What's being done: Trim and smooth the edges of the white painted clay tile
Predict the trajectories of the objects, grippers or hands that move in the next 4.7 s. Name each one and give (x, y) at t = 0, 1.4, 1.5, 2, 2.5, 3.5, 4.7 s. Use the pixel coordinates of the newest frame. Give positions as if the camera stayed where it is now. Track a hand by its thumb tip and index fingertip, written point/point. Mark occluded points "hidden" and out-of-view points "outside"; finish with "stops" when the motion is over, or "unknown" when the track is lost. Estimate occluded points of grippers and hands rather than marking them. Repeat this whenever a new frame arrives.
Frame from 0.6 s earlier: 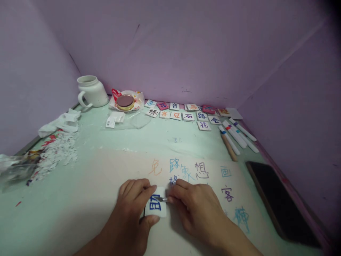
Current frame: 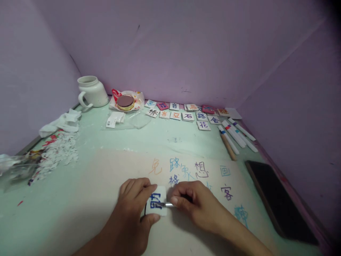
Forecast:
white square tile with blue 助 character: (156, 201) (147, 245) (147, 245) (153, 237) (151, 245) (153, 232) (153, 234)
silver craft knife: (170, 205) (197, 205) (195, 204) (198, 208) (213, 239) (205, 255) (199, 248)
left hand: (149, 210)/(157, 191) (146, 219)/(148, 184) (148, 227)/(144, 192) (152, 245)/(160, 209) (143, 248)/(165, 227) (153, 249)/(157, 217) (153, 246)/(155, 222)
right hand: (173, 199)/(174, 207) (190, 196)/(193, 204) (190, 196)/(194, 205) (190, 196)/(195, 208) (215, 240)/(207, 218) (180, 244)/(173, 247) (173, 239)/(171, 250)

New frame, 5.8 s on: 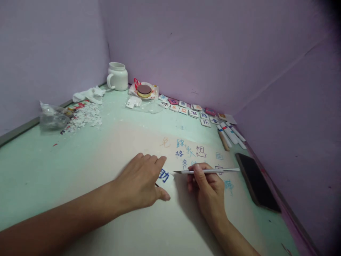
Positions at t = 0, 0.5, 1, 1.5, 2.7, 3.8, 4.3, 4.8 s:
silver craft knife: (207, 171) (203, 177) (201, 178) (201, 179) (204, 183) (198, 188) (197, 187) (196, 191)
left hand: (169, 195)/(163, 168) (160, 188)/(160, 177) (161, 188)/(157, 178) stops
right hand: (195, 164)/(189, 172) (189, 172)/(185, 182) (184, 173)/(181, 181) (185, 174)/(181, 182) (186, 179)/(181, 185) (181, 181)/(177, 185) (179, 179)/(175, 185) (180, 180)/(175, 188)

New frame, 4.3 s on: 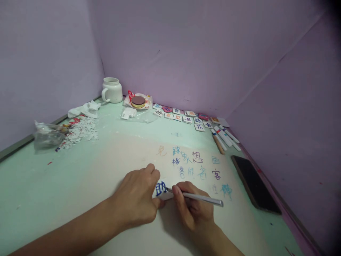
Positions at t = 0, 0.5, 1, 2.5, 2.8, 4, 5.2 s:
white square tile with blue 助 character: (162, 189) (162, 189) (162, 189) (163, 189) (163, 190) (163, 190) (177, 181)
silver craft knife: (193, 196) (192, 200) (197, 198) (189, 178) (195, 175) (195, 182) (212, 186)
left hand: (158, 200)/(154, 191) (159, 197)/(155, 191) (159, 198)/(155, 190) (159, 199)/(156, 190) (159, 199)/(155, 191) (159, 199)/(155, 190) (167, 187)/(175, 181)
right hand: (176, 189)/(173, 195) (177, 190)/(172, 199) (181, 188)/(177, 197) (180, 173)/(179, 188) (185, 171)/(182, 183) (181, 178)/(180, 198) (184, 181)/(192, 176)

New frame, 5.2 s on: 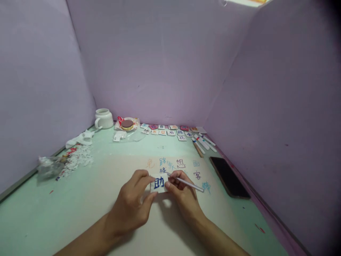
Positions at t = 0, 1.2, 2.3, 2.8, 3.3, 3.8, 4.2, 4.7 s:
white square tile with blue 助 character: (159, 183) (154, 187) (156, 193) (158, 194) (173, 169) (177, 166) (184, 162) (186, 162)
silver craft knife: (185, 183) (175, 203) (178, 190) (185, 184) (191, 175) (194, 173) (199, 168) (204, 172)
left hand: (151, 189)/(156, 183) (149, 190)/(153, 199) (141, 176)/(133, 188) (154, 201)/(157, 187) (167, 228)/(172, 195) (126, 190)/(128, 168) (138, 190)/(139, 175) (172, 185)/(171, 170)
right hand: (165, 183)/(171, 179) (162, 196)/(162, 200) (162, 188)/(166, 190) (171, 177)/(172, 178) (178, 170)/(182, 168) (184, 167)/(187, 164) (190, 162)/(193, 161) (191, 162)/(196, 163)

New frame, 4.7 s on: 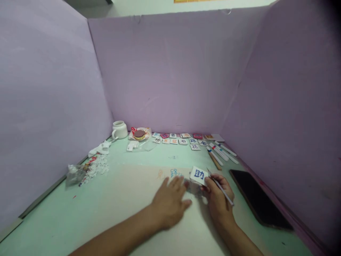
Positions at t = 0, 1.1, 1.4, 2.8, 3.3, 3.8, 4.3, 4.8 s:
white square tile with blue 助 character: (199, 175) (168, 202) (167, 203) stops
silver craft knife: (221, 188) (200, 194) (194, 187) (200, 192) (198, 190) (199, 190) (200, 189) (193, 191)
left hand: (183, 200)/(183, 183) (166, 216)/(167, 196) (162, 212)/(167, 197) (163, 214)/(169, 197) stops
right hand: (204, 176)/(210, 177) (187, 188)/(183, 186) (182, 184)/(181, 188) (184, 190)/(184, 196) (184, 190)/(183, 197) (185, 191)/(184, 198) (185, 191)/(183, 197) (180, 193)/(177, 201)

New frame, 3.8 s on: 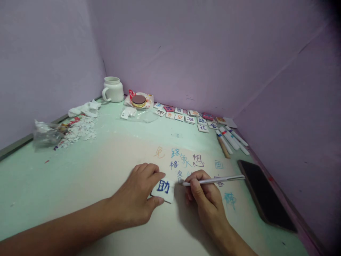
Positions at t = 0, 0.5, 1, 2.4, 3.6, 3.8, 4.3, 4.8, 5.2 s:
silver craft knife: (211, 181) (212, 180) (205, 181) (204, 181) (197, 182) (197, 180) (200, 181) (201, 191) (201, 194)
left hand: (159, 195)/(167, 180) (157, 195)/(169, 179) (158, 195)/(169, 180) (157, 196)/(169, 182) (157, 197)/(169, 184) (157, 198)/(169, 185) (160, 197)/(166, 185) (162, 201)/(163, 188) (163, 199)/(162, 188)
right hand: (192, 178)/(187, 185) (192, 178)/(186, 183) (185, 181)/(180, 187) (183, 182)/(178, 187) (178, 181)/(176, 190) (178, 180)/(177, 189) (177, 179)/(177, 192) (177, 185)/(178, 197) (177, 187)/(178, 199)

